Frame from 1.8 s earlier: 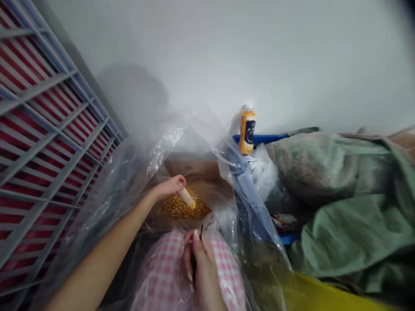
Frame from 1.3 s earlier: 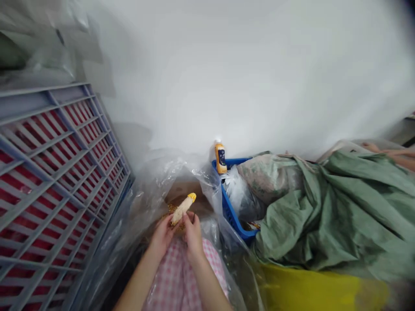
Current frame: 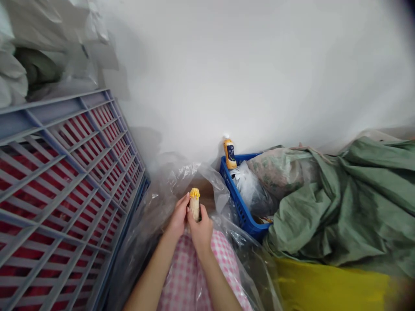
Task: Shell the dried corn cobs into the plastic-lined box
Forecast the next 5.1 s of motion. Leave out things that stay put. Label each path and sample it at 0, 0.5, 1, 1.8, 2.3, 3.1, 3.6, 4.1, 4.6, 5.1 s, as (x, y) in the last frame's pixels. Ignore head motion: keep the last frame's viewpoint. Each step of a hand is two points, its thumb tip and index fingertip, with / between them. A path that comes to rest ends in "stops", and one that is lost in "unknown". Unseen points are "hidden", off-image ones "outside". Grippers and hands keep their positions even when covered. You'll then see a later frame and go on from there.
partly shelled corn cob: (195, 205) (188, 205) (199, 204) (194, 211) (191, 202) (203, 201) (201, 199) (208, 202) (233, 204) (233, 206)
small green-handled tool: (200, 213) hidden hidden hidden hidden (208, 230) (208, 230) (211, 231) (218, 238) (218, 240)
left hand: (192, 195)/(194, 196) (178, 190)/(189, 194) (192, 189)/(199, 189) (193, 192)/(195, 195) (172, 186)/(185, 183) (202, 204)/(205, 200) (201, 204)/(204, 199) (194, 201)/(204, 199) (199, 199)/(206, 200) (202, 201)/(206, 201)
right hand: (189, 210)/(194, 206) (186, 215)/(187, 213) (197, 211)/(196, 214) (188, 217)/(189, 217) (190, 214)/(192, 214) (216, 206)/(203, 219) (215, 205)/(201, 212) (216, 210)/(204, 213) (237, 214)/(226, 221) (236, 215)/(225, 226)

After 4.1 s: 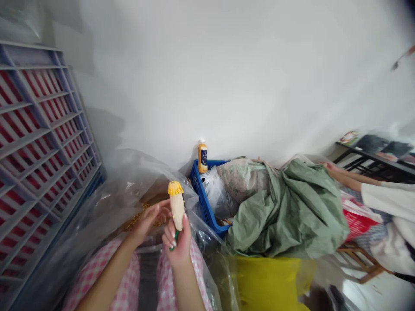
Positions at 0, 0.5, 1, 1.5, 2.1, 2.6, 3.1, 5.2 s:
partly shelled corn cob: (176, 206) (202, 209) (201, 210) (198, 211) (191, 211) (187, 207) (155, 215) (157, 203)
small green-handled tool: (176, 238) (182, 244) (182, 247) (179, 249) (181, 247) (184, 238) (163, 247) (160, 205)
left hand: (162, 205)/(172, 203) (167, 202)/(174, 204) (170, 205)/(174, 205) (172, 208)/(174, 206) (172, 208)/(174, 205) (173, 209)/(172, 207) (138, 196)/(154, 198) (158, 180)/(160, 189)
right hand: (184, 214)/(171, 218) (204, 219)/(193, 226) (202, 219)/(191, 231) (202, 220)/(188, 231) (197, 217)/(184, 230) (192, 216)/(180, 227) (164, 219)/(153, 232) (157, 216)/(160, 215)

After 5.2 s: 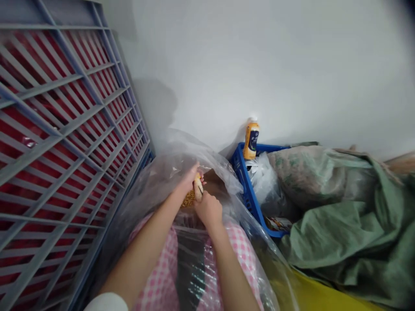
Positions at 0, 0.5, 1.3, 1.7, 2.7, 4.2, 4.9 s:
left hand: (198, 162)/(201, 173) (198, 157)/(199, 170) (201, 160)/(203, 162) (199, 160)/(198, 166) unknown
right hand: (198, 201)/(200, 199) (190, 201)/(192, 202) (184, 199)/(187, 200) (186, 201)/(190, 203) (190, 200)/(192, 200) stops

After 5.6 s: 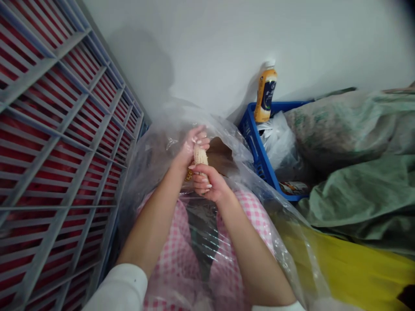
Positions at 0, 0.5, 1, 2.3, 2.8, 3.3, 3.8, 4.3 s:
right hand: (191, 170)/(201, 173) (192, 171)/(197, 172) (198, 171)/(199, 172) (193, 173)/(200, 174) (193, 173)/(199, 174) (199, 171)/(199, 174) stops

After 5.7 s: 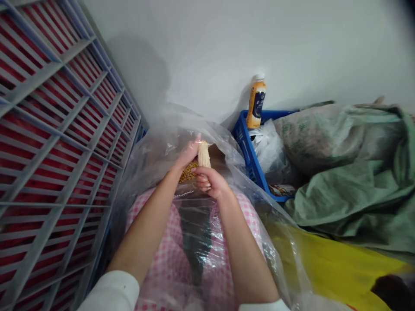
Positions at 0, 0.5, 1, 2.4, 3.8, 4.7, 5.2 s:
partly shelled corn cob: (204, 159) (202, 160) (202, 160) (205, 157) (207, 175) stops
right hand: (193, 170)/(199, 172) (191, 172)/(197, 173) (192, 173)/(195, 174) (192, 168)/(199, 171) (198, 187)/(203, 188) stops

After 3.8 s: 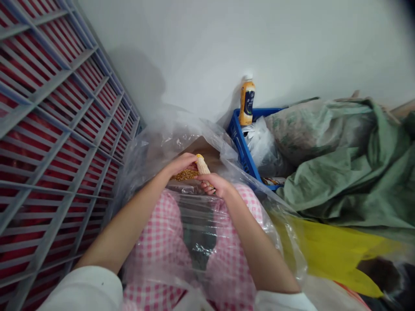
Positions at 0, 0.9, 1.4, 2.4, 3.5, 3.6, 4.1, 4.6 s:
left hand: (201, 161)/(201, 164) (199, 163)/(200, 167) (197, 159)/(198, 162) (196, 157)/(198, 160) (195, 154)/(199, 154) stops
right hand: (195, 178)/(199, 179) (195, 179)/(200, 180) (195, 176)/(201, 178) (195, 175)/(200, 177) (195, 170)/(201, 176) stops

